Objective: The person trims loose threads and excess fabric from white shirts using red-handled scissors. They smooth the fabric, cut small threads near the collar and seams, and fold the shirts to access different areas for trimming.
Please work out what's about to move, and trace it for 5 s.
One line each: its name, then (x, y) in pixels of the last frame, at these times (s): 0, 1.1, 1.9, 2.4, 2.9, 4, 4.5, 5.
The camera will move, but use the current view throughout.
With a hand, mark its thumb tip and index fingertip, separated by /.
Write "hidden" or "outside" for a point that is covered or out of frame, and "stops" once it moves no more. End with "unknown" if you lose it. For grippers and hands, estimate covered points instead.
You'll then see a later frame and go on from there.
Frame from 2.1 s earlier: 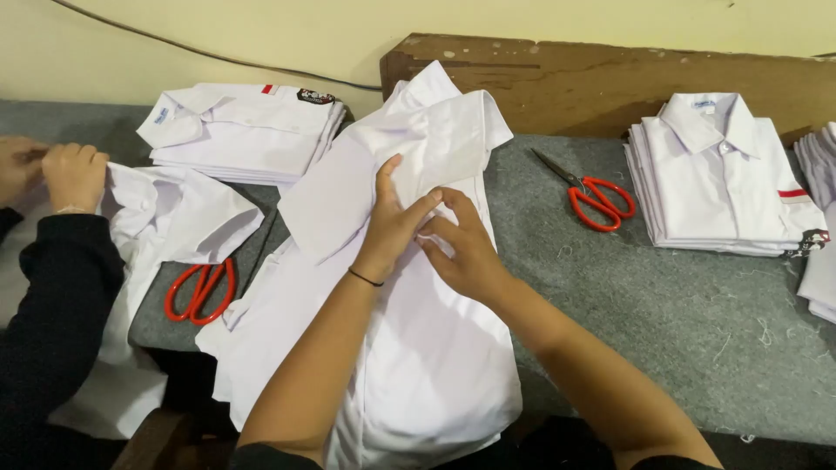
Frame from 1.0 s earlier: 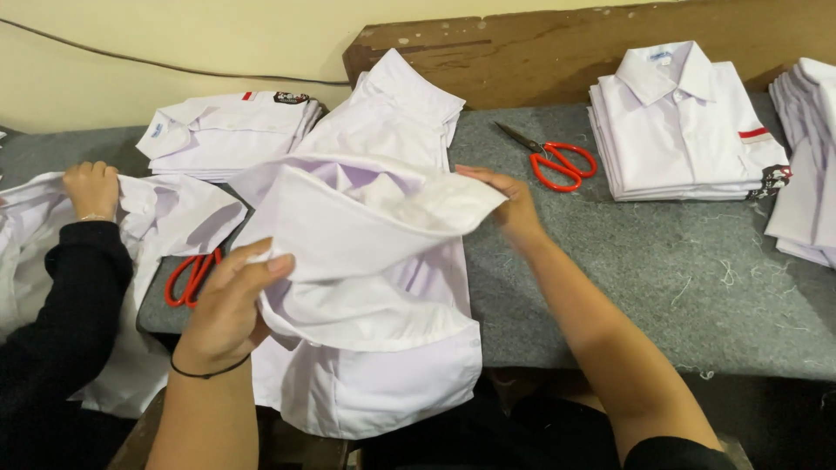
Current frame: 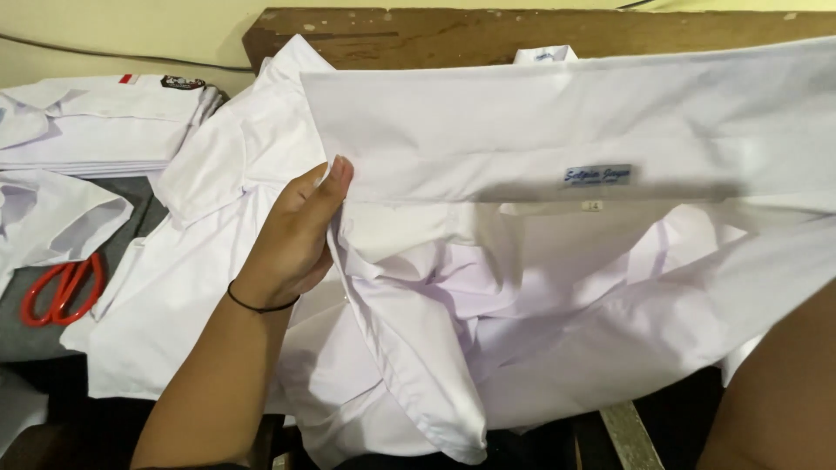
white collared shirt: (536, 248) (443, 276) (423, 238) (436, 221) (437, 225) (441, 233) (437, 234) (433, 235)
red-handled scissors: (456, 142) (456, 142) (456, 142) (456, 142) (456, 142) (456, 138) (471, 156) (504, 151)
left hand: (342, 160)/(366, 198) (382, 188)/(363, 139) (391, 193)/(395, 168) (385, 193)/(396, 174) (380, 192)/(387, 171) (405, 175)/(406, 174) (404, 170)/(408, 174) (405, 168)/(407, 171)
right hand: (828, 92)/(817, 100) (544, 192)/(562, 183) (399, 189)/(401, 173) (403, 180)/(401, 176) (421, 169)/(418, 173) (467, 146)/(471, 141) (472, 176)/(487, 165) (487, 174)/(499, 157)

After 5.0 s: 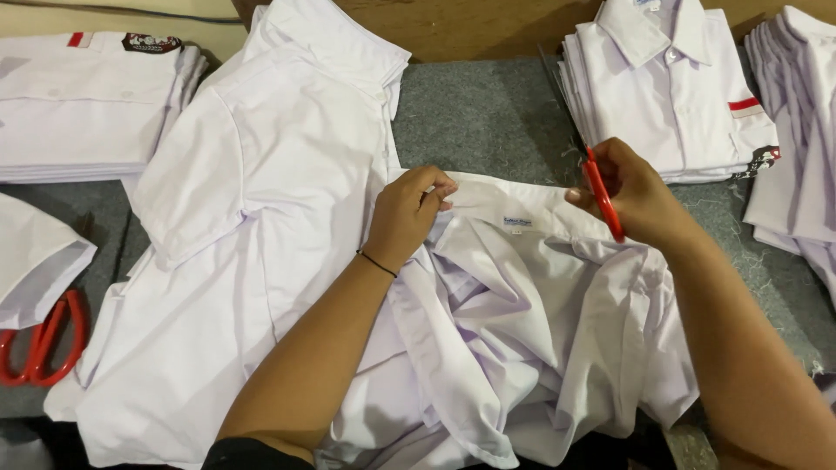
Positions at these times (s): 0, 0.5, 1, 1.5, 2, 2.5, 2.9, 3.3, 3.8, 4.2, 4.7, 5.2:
white collared shirt: (503, 320) (497, 332) (493, 332) (489, 328) (488, 329) (484, 327) (484, 327) (490, 322) (514, 324) (521, 328) (523, 334) (515, 329)
red-handled scissors: (588, 159) (564, 238) (542, 242) (539, 244) (537, 245) (550, 163) (523, 135) (526, 140) stops
left hand: (451, 187)/(453, 191) (435, 189)/(442, 200) (444, 180)/(445, 191) (445, 180)/(445, 188) (446, 180)/(446, 189) (420, 162)/(417, 169) (410, 155)/(411, 150) (429, 174)/(432, 148) (443, 246)/(473, 235) (437, 252)/(455, 257) (444, 254)/(451, 261) (433, 242)/(448, 195)
right hand: (567, 200)/(584, 171) (559, 297)/(576, 244) (547, 275)/(562, 239) (556, 278)/(555, 242) (537, 277)/(560, 251) (548, 189)/(575, 174) (527, 156)/(546, 133) (538, 161)/(551, 133) (612, 284)/(632, 233) (629, 296)/(648, 243) (653, 295)/(680, 249) (652, 285)/(677, 248)

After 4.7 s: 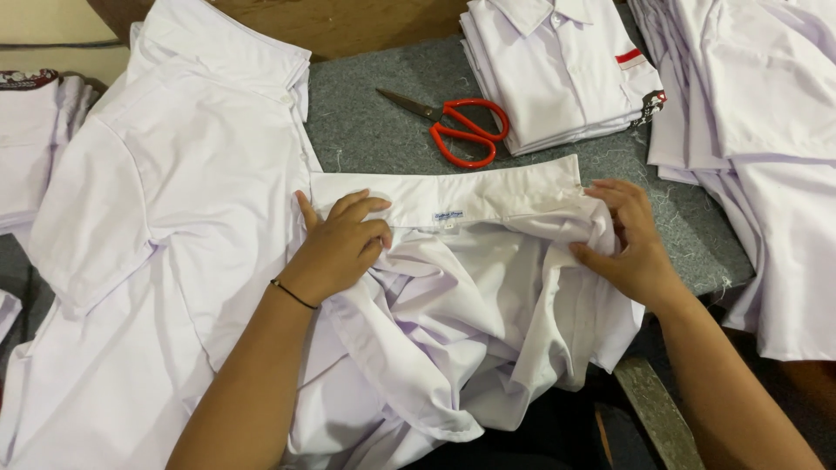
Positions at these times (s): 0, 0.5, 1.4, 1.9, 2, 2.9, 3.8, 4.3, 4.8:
white collared shirt: (457, 307) (450, 303) (432, 286) (430, 287) (429, 290) (414, 328) (418, 321) (424, 314) (421, 315)
left hand: (376, 245)/(384, 251) (363, 235)/(369, 186) (272, 178)/(304, 145) (251, 175)/(284, 143) (265, 184)/(299, 152) (447, 258)/(459, 242) (428, 235)/(434, 242) (376, 193)/(383, 233) (398, 215)/(387, 168)
right hand: (573, 246)/(588, 198) (572, 236)/(589, 198) (610, 211)/(633, 167) (582, 207)/(603, 163) (576, 207)/(592, 164) (477, 263)/(464, 229) (482, 255)/(470, 236) (488, 251)/(480, 236) (522, 232)/(516, 218)

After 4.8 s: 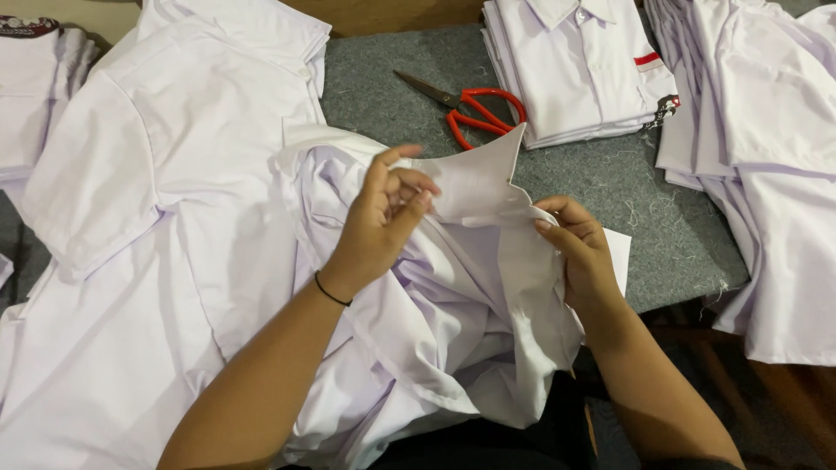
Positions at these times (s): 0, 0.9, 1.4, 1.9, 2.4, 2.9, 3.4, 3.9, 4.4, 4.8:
white collared shirt: (438, 300) (455, 316) (473, 336) (519, 415) (461, 353) (459, 316) (466, 319) (453, 314) (456, 302) (452, 290)
left hand: (425, 197)/(417, 149) (374, 189)/(371, 212) (360, 174)/(324, 208) outside (353, 279)/(346, 270) (351, 217)/(343, 212) (356, 219)/(351, 214) (348, 219)/(346, 212) (337, 211)/(347, 198) (344, 212)/(354, 200)
right hand: (541, 224)/(536, 210) (588, 327)/(578, 282) (733, 291)/(722, 319) outside (645, 212)/(645, 202) (635, 179)/(644, 176) (450, 235)/(442, 223) (419, 206)/(418, 200) (431, 164)/(437, 178) (415, 204)/(411, 190)

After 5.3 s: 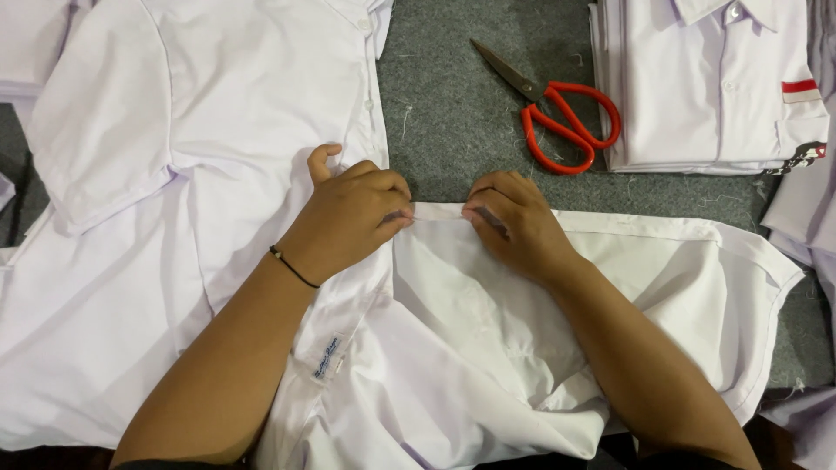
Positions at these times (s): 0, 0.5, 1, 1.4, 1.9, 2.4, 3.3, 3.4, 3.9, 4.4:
white collared shirt: (490, 333) (489, 332) (487, 331) (482, 332) (476, 335) stops
left hand: (404, 218)/(404, 214) (402, 200)/(396, 200) (410, 221)/(408, 202) (412, 207)/(409, 204) (414, 205)/(414, 205) (418, 212)/(417, 211) (416, 209)/(417, 208) (416, 209)/(416, 207) (420, 216)/(419, 214) (414, 209)/(415, 205)
right hand: (466, 214)/(467, 210) (455, 218)/(458, 218) (461, 204)/(461, 207) (449, 216)/(442, 220) (437, 233)/(435, 231) (434, 222)/(436, 219) (462, 222)/(468, 220) (464, 221)/(472, 217) (437, 220)/(444, 220) (469, 208)/(475, 209)

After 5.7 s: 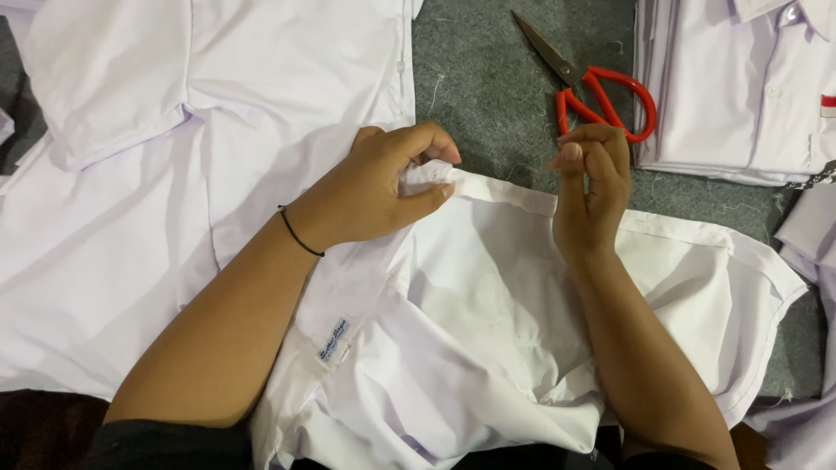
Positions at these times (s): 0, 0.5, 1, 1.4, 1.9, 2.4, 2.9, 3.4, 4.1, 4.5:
white collared shirt: (496, 326) (498, 318) (501, 316) (513, 316) (531, 326) (513, 327) (525, 334) (509, 335) (508, 351) (500, 343)
left hand: (443, 188)/(452, 162) (420, 200)/(450, 143) (427, 174)/(442, 160) (412, 174)/(427, 163) (432, 177)/(431, 175) (411, 196)/(410, 171) (478, 380)/(497, 342) (422, 362)/(398, 386) (505, 451)/(509, 398) (499, 461)/(499, 408)
right hand: (566, 148)/(556, 161) (522, 174)/(529, 188) (555, 177)/(569, 190) (662, 147)/(673, 166) (739, 254)/(733, 245) (814, 250)/(808, 254) (753, 260)/(754, 252) (708, 250)/(702, 252) (580, 346)/(587, 329) (573, 318)/(581, 313)

